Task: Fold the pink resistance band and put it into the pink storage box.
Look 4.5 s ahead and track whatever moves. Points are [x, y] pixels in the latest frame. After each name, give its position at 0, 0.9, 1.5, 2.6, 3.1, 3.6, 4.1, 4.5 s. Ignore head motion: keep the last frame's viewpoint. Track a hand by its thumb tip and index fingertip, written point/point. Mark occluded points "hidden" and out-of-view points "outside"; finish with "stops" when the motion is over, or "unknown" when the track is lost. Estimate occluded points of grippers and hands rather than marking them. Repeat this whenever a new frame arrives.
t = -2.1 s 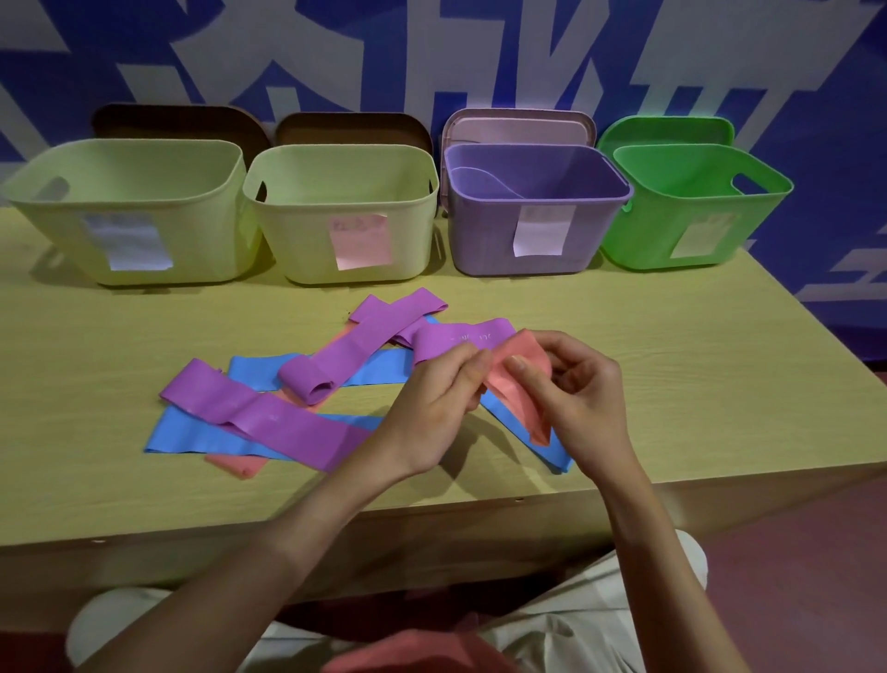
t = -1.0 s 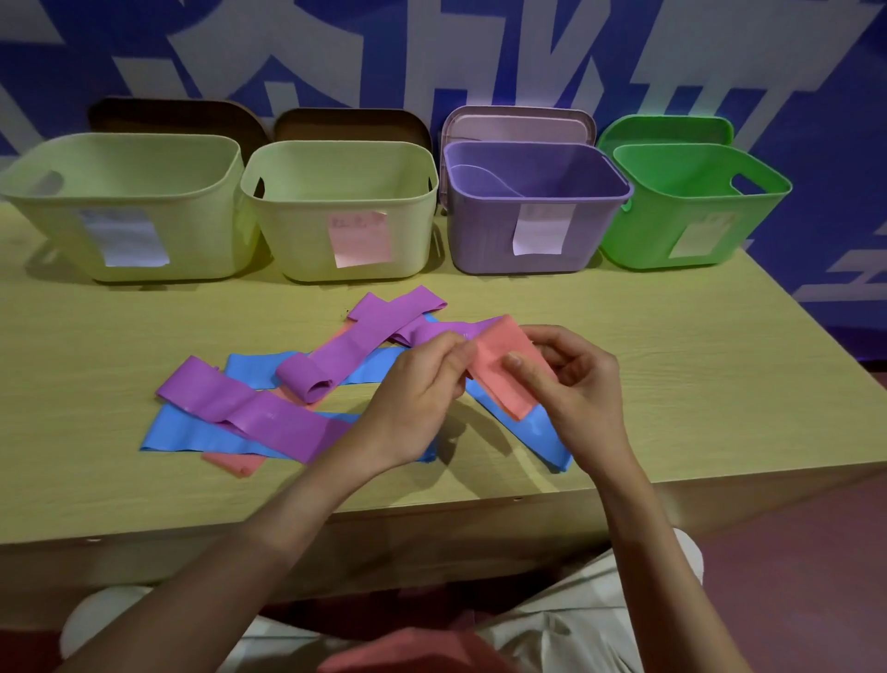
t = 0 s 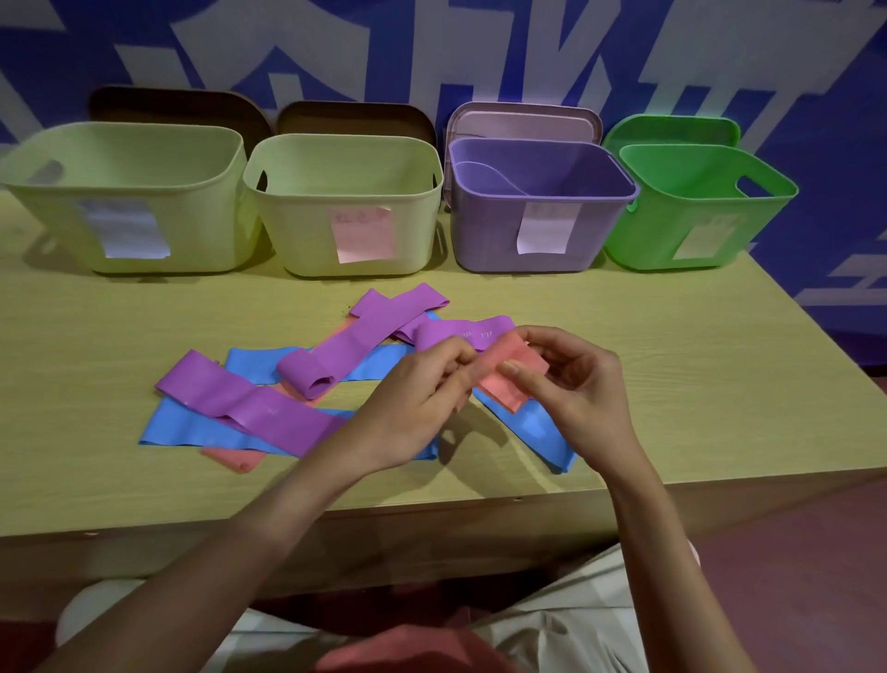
pink resistance band: [507, 365] [477, 331] [445, 331] [404, 279] [397, 142] [396, 173] [393, 209] [398, 218]
left hand: [489, 361]/[477, 385] [448, 334]/[449, 359] [402, 344]/[419, 330] [402, 288]/[398, 276] [404, 154]/[398, 141] [396, 186]/[389, 184] [389, 220]/[392, 216] [393, 225]/[390, 220]
right hand: [501, 367]/[505, 334] [478, 345]/[495, 338] [453, 335]/[458, 307] [418, 278]/[415, 266] [408, 130]/[406, 124] [422, 179]/[422, 173] [420, 184]/[422, 185] [420, 183]/[424, 185]

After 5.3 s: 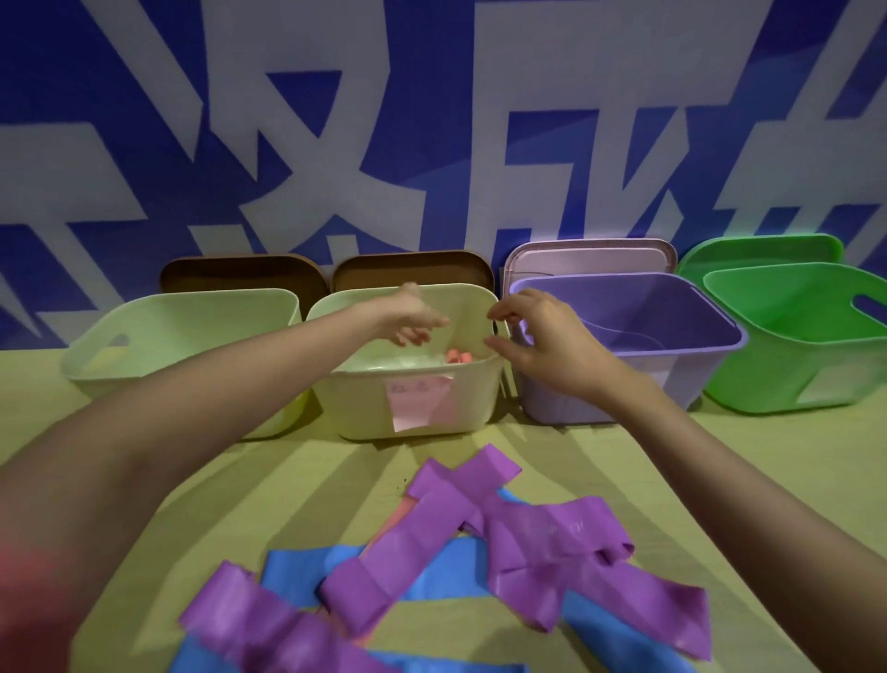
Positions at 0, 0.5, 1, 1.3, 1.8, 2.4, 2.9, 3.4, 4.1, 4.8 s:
pink resistance band: [395, 520] [395, 520] [395, 520] outside [329, 449] [378, 397] [412, 413] [415, 444] [321, 574] [214, 550]
blue resistance band: [416, 666] [416, 666] [416, 666] [416, 666] [341, 547] [447, 460] [530, 460] stops
purple resistance band: [270, 634] [270, 634] [270, 634] [285, 631] [333, 458] stops
left hand: [451, 321]/[432, 329] [385, 419]/[390, 410] outside outside [273, 488]/[262, 502] [283, 388]/[281, 388] [376, 365]/[384, 353] [298, 327]/[309, 303] [142, 546]/[136, 538] [55, 525]/[41, 529]
right hand: [483, 335]/[486, 313] [458, 488]/[451, 452] outside/[331, 671] outside [358, 515]/[365, 499] [446, 453]/[458, 490] [495, 497]/[497, 422] [459, 652]/[451, 611] outside/[411, 653] outside

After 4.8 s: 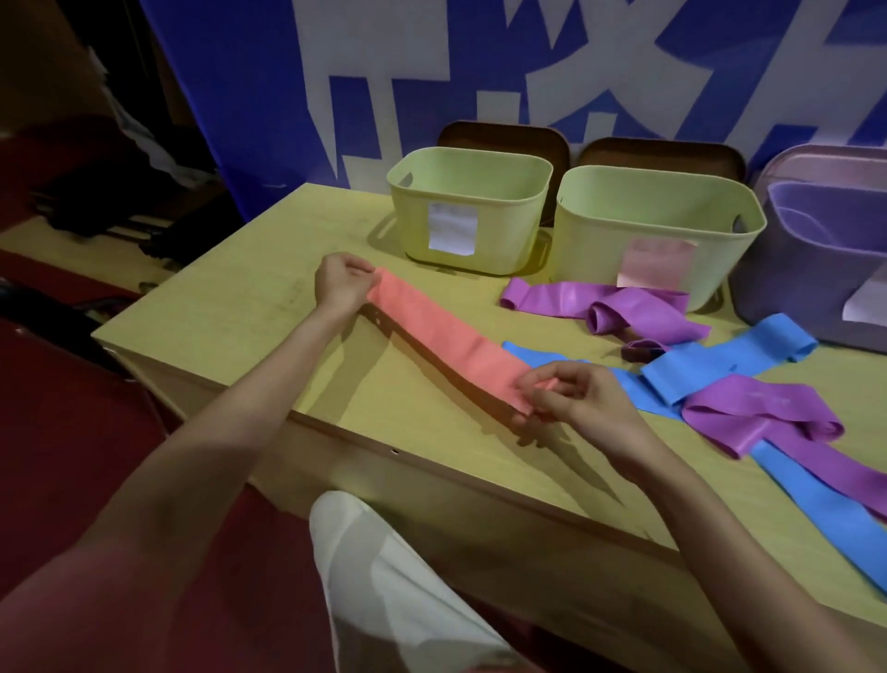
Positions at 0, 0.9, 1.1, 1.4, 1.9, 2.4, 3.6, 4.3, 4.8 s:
pink resistance band: [450, 340] [449, 366] [448, 364] [448, 370] [450, 375] [449, 373] [448, 374] [446, 367] [446, 361]
left hand: [383, 278]/[377, 277] [429, 297]/[428, 286] [433, 370]/[439, 364] [437, 454]/[449, 433] [473, 466]/[463, 454] [465, 453]/[462, 453] [451, 488]/[449, 434] [448, 474]/[446, 419] [457, 432]/[454, 429]
right hand: [526, 394]/[519, 389] [470, 439]/[474, 429] [471, 441]/[471, 435] [473, 459]/[469, 445] [490, 453]/[488, 439] [492, 452]/[487, 443] [485, 472]/[482, 424] [471, 471]/[474, 416] [478, 458]/[466, 406]

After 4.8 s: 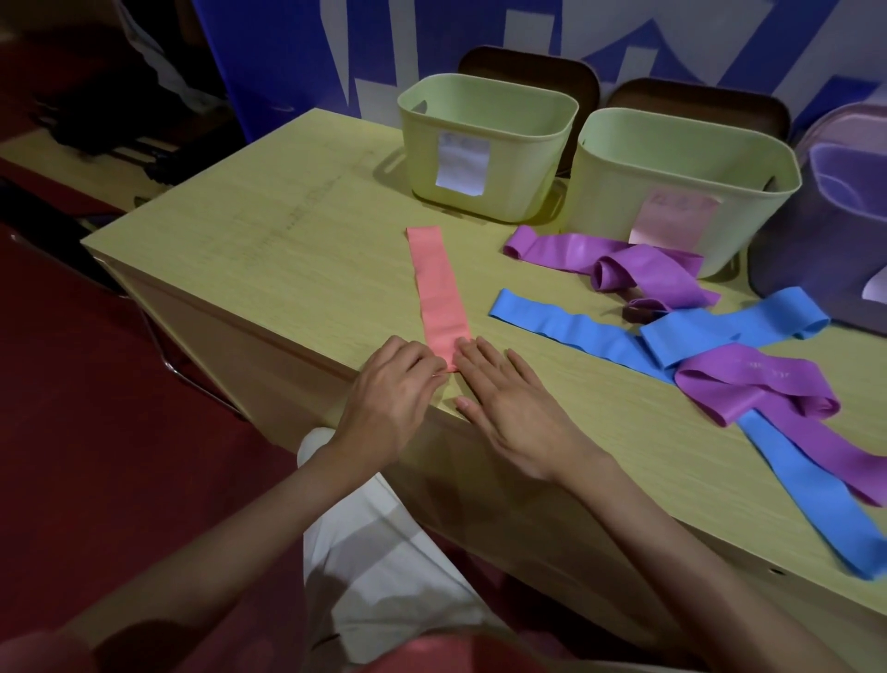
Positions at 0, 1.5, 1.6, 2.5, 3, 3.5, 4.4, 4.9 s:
pink resistance band: [438, 297] [437, 288] [436, 289] [435, 281] [435, 278] [433, 276] [437, 277] [477, 355]
left hand: [442, 370]/[439, 368] [436, 364]/[428, 328] [436, 361]/[427, 324] [437, 334]/[433, 332] [434, 332]/[429, 325] [420, 330]/[429, 323] [428, 311]/[429, 304] [452, 358]/[468, 350]
right hand: [459, 396]/[454, 347] [481, 369]/[463, 343] [474, 363]/[462, 344] [462, 337]/[458, 325] [455, 323]/[457, 321] [451, 318]/[458, 316] [456, 325]/[458, 297] [486, 353]/[491, 334]

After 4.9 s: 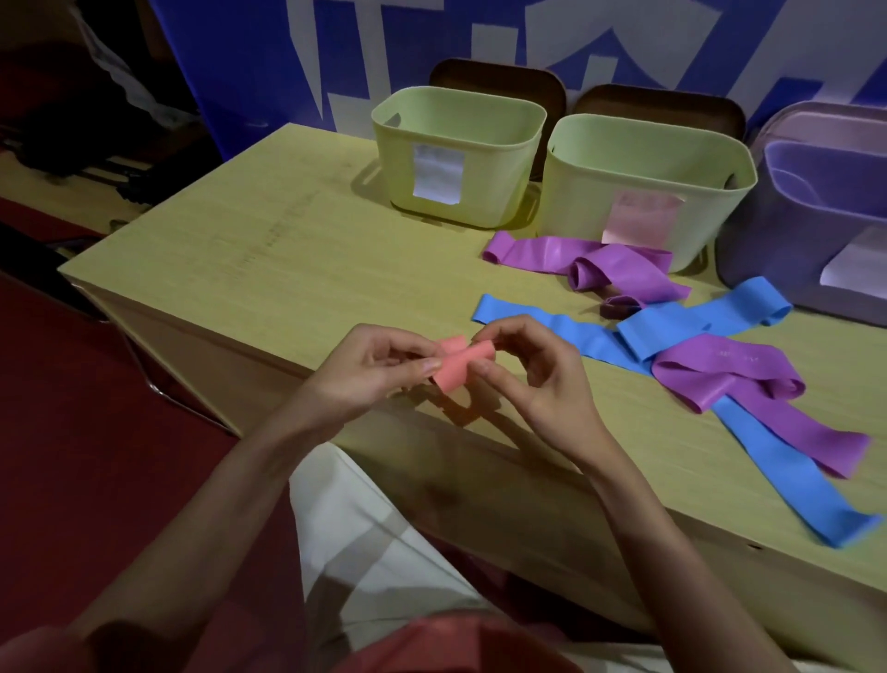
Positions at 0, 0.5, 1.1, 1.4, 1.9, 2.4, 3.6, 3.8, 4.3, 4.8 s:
pink resistance band: [462, 362] [603, 406] [671, 405] [688, 413] [692, 413] [693, 409] [688, 397] [691, 395] [689, 409] [692, 415]
left hand: [438, 366]/[452, 359] [560, 330]/[569, 336] [650, 339]/[625, 380] [677, 342]/[634, 387] [675, 336]/[645, 383] [681, 346]/[657, 387] [652, 326]/[636, 377] [663, 330]/[638, 377] [686, 358]/[641, 395] [681, 351]/[649, 412]
right hand: [470, 360]/[473, 341] [599, 350]/[609, 347] [678, 374]/[688, 346] [699, 377]/[698, 383] [686, 376]/[711, 336] [690, 371]/[690, 368] [689, 376]/[709, 337] [695, 370]/[706, 342] [691, 374]/[689, 364] [699, 386]/[694, 379]

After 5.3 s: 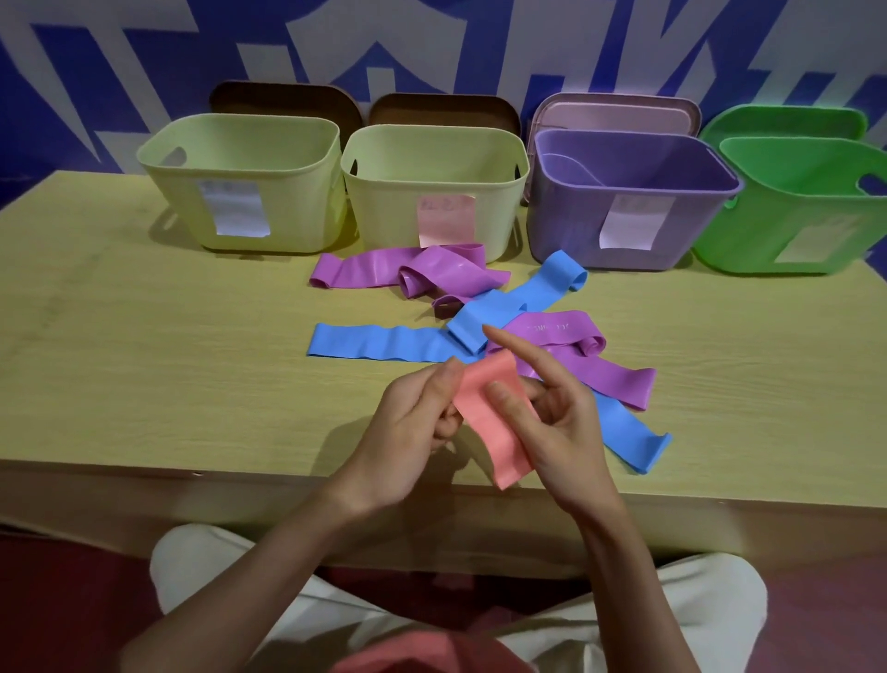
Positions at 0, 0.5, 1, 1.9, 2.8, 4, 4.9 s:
pink resistance band: [493, 413] [486, 405] [483, 388] [479, 378] [464, 362] [481, 349] [459, 248]
left hand: [460, 359]/[444, 406] [455, 347]/[456, 403] [445, 345]/[431, 401] [446, 356]/[440, 403] [446, 356]/[440, 400] [457, 356]/[460, 343] [458, 254]/[463, 241]
right hand: [484, 383]/[484, 337] [477, 376]/[482, 373] [479, 371]/[478, 321] [475, 371]/[481, 334] [470, 373]/[483, 333] [501, 342]/[513, 330] [472, 250]/[474, 235]

